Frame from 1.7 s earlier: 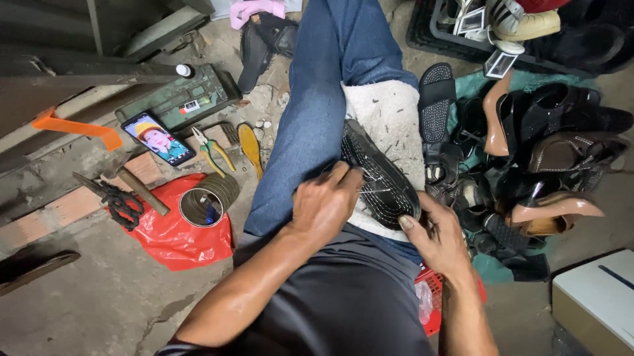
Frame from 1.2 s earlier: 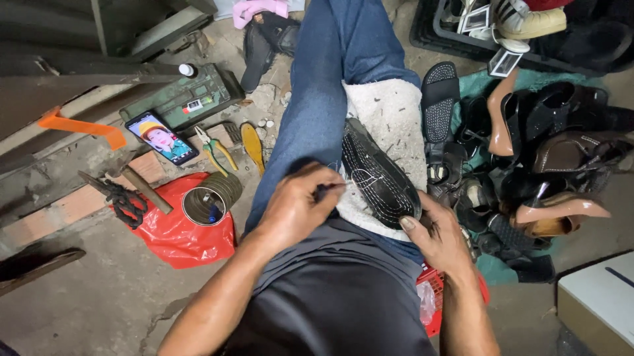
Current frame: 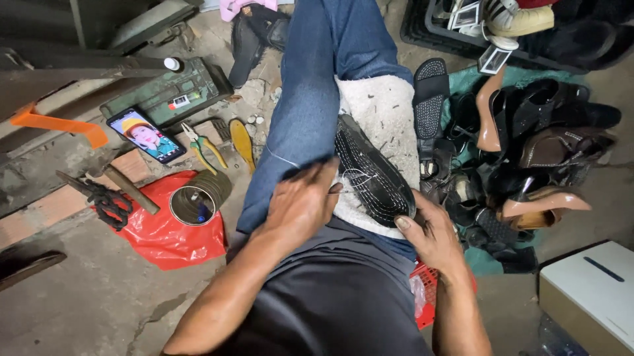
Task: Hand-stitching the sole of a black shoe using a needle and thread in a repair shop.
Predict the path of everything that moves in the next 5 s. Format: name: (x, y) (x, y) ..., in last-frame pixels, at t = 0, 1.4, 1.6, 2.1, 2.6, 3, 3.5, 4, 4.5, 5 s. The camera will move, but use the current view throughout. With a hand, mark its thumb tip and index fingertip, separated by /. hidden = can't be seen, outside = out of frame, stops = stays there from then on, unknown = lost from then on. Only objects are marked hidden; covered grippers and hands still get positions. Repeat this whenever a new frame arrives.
black shoe sole with white stitching: (374, 173) (377, 170) (382, 168) (384, 164) (384, 165) (382, 167) (373, 170) (364, 173) stops
stitching needle awl: (336, 180) (361, 208) (357, 175) (366, 175) (366, 176) (363, 178) (358, 179) hidden hidden hidden
white thread: (352, 176) (295, 173) (295, 173) (295, 173) (295, 173) (295, 173) (295, 173) (285, 168) stops
left hand: (338, 195)/(335, 170) (363, 206)/(375, 189) (345, 195)/(358, 175) (350, 200)/(377, 181) (350, 199)/(376, 182) (352, 199)/(376, 184) (354, 199)/(379, 176) (344, 196)/(356, 188) (349, 193)/(345, 199) (356, 190)/(346, 194)
right hand: (397, 215)/(389, 203) (406, 216)/(409, 217) (422, 201)/(414, 215) (413, 186)/(408, 208) (411, 192)/(408, 212) (390, 197)/(399, 212) (383, 212)/(397, 193) (391, 186)/(396, 172) (399, 198)/(393, 190) (386, 201)/(380, 173)

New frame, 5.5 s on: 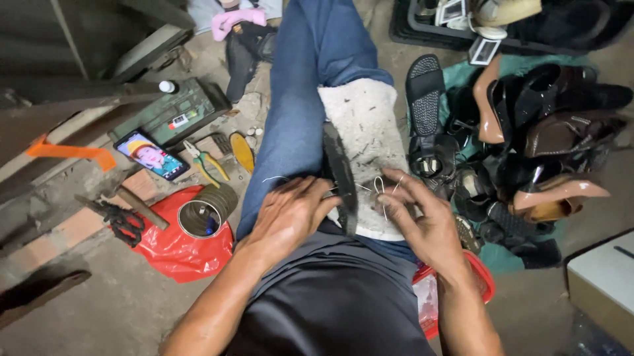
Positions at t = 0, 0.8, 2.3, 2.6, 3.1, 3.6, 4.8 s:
black shoe sole with white stitching: (341, 178) (342, 177) (360, 171) stops
stitching needle awl: (334, 189) (335, 189) (326, 184) (336, 196) (358, 196) (350, 200) (225, 177)
white thread: (377, 186) (359, 194) (349, 177) (353, 185) (366, 196) (356, 187) (292, 180)
left hand: (338, 202)/(328, 193) (341, 201)/(330, 194) (347, 204)/(319, 198) (345, 203)/(334, 206) (349, 192)/(355, 192) (363, 199)/(347, 207) (237, 191)/(230, 192)
right hand: (382, 200)/(383, 171) (386, 209)/(376, 205) (383, 197)/(394, 165) (394, 192)/(386, 168) (396, 188)/(379, 168) (391, 194)/(375, 186) (398, 195)/(395, 210)

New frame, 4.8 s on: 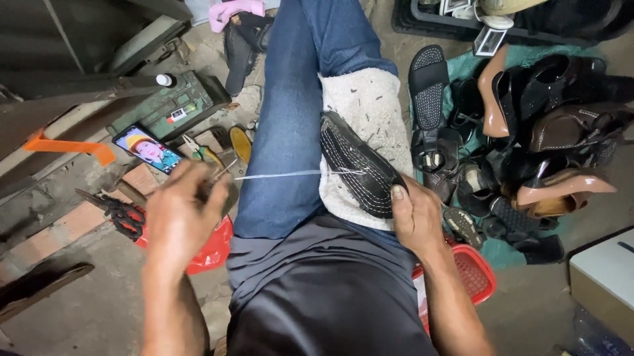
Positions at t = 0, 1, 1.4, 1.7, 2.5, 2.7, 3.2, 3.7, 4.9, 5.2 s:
black shoe sole with white stitching: (361, 166) (360, 165) (361, 163) (363, 161) (366, 158) (366, 157) (361, 165) (353, 165) (339, 175) (327, 190)
stitching needle awl: (223, 171) (349, 212) (349, 208) (350, 198) (348, 174) (348, 174) (341, 179) (344, 179) hidden hidden
white thread: (292, 174) (291, 173) (288, 172) (288, 172) (288, 172) (288, 172) (288, 172) (288, 172) (279, 161) (268, 159)
left hand: (235, 186)/(228, 187) (348, 205)/(363, 188) (349, 202)/(367, 182) (352, 192)/(368, 175) (340, 198)/(363, 181) (340, 199)/(364, 180) (329, 197)/(356, 183) (337, 202)/(362, 184) (328, 192)/(320, 201) (320, 199)/(310, 204)
right hand: (399, 190)/(396, 205) (472, 182)/(452, 203) (400, 192)/(381, 178) (413, 183)/(407, 207) (425, 178)/(405, 199) (426, 177)/(406, 200) (365, 203)/(382, 203) (360, 204)/(375, 197) (363, 195)/(356, 177) (365, 222)/(361, 188)

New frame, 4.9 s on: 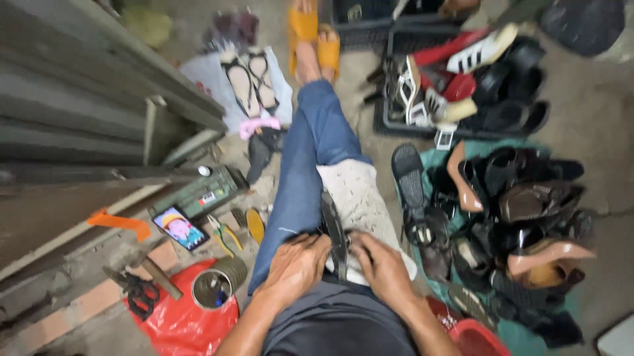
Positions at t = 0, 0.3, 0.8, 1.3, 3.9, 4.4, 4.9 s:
black shoe sole with white stitching: (335, 235) (325, 244) (343, 270) (337, 264) (333, 208) (364, 208) (358, 206)
stitching needle awl: hidden hidden hidden hidden hidden (316, 238) (354, 233)
white thread: (287, 231) (280, 226) hidden hidden hidden (341, 218) (358, 232)
left hand: (327, 249)/(321, 257) (321, 253)/(313, 259) (321, 268)/(311, 278) (318, 254)/(307, 265) (304, 226)/(305, 232) (332, 234)/(335, 227) (356, 233)/(345, 240)
right hand: (355, 251)/(349, 237) (357, 268)/(350, 239) (365, 278)/(355, 255) (360, 282)/(349, 265) (334, 220)/(348, 190) (390, 225)/(390, 251) (374, 225)/(381, 248)

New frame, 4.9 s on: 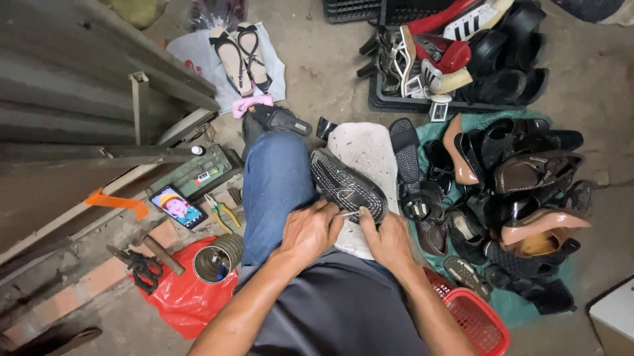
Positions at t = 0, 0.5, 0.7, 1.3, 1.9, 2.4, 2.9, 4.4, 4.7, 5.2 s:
stitching needle awl: (344, 214) (347, 205) (344, 215) (345, 198) (326, 209) (263, 205) (341, 226) (329, 206) stops
white thread: (350, 212) (350, 199) (351, 198) (353, 195) (343, 201) (305, 205) (284, 210) (274, 211) stops
left hand: (345, 214)/(335, 221) (347, 211)/(345, 207) (349, 214)/(343, 217) (338, 200)/(340, 199) (328, 215)/(333, 217) (260, 217)/(267, 209) (335, 228)/(348, 207) (326, 223)/(341, 207) (327, 226)/(344, 211) (322, 222)/(340, 212)
right hand: (363, 206)/(371, 229) (360, 211)/(369, 229) (359, 212)/(367, 232) (355, 209)/(366, 229) (362, 213)/(373, 235) (357, 216)/(370, 237) (386, 216)/(391, 223) (361, 209)/(363, 217) (363, 209)/(366, 218) (357, 214)/(366, 224)

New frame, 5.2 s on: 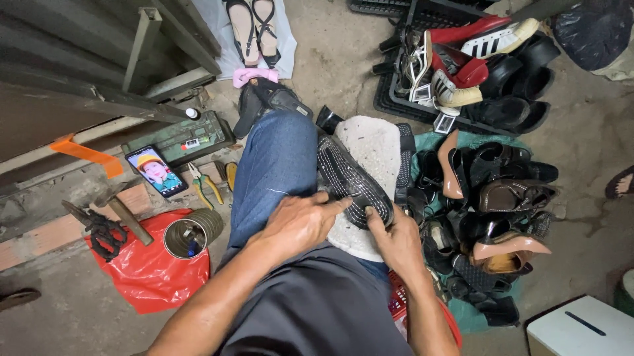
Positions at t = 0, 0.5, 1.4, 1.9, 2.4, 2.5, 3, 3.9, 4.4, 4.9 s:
black shoe sole with white stitching: (355, 183) (349, 185) (334, 188) (335, 186) (333, 186) (327, 186) (331, 188) (338, 187) (348, 187) (352, 186)
stitching needle awl: (339, 199) (343, 197) (338, 201) (335, 204) (318, 203) (286, 200) (293, 203) (332, 229) (349, 201) (239, 195)
white thread: (278, 193) (278, 193) (276, 192) (354, 210) (351, 206) (323, 200) (317, 198) (284, 199) (353, 200) (304, 193)
left hand: (330, 212)/(348, 205) (336, 209)/(352, 204) (323, 207)/(317, 212) (331, 207)/(322, 212) (331, 214)/(307, 208) (310, 214)/(279, 212) (300, 207)/(287, 219) (335, 232)/(320, 243) (341, 203)/(341, 200) (253, 201)/(259, 192)
right hand: (368, 210)/(372, 221) (355, 217)/(364, 220) (390, 205)/(396, 205) (376, 219)/(365, 220) (360, 219)/(357, 187) (363, 213)/(360, 189) (383, 245)/(381, 253) (344, 237)/(361, 228) (368, 229)/(374, 230) (378, 226)/(377, 227)

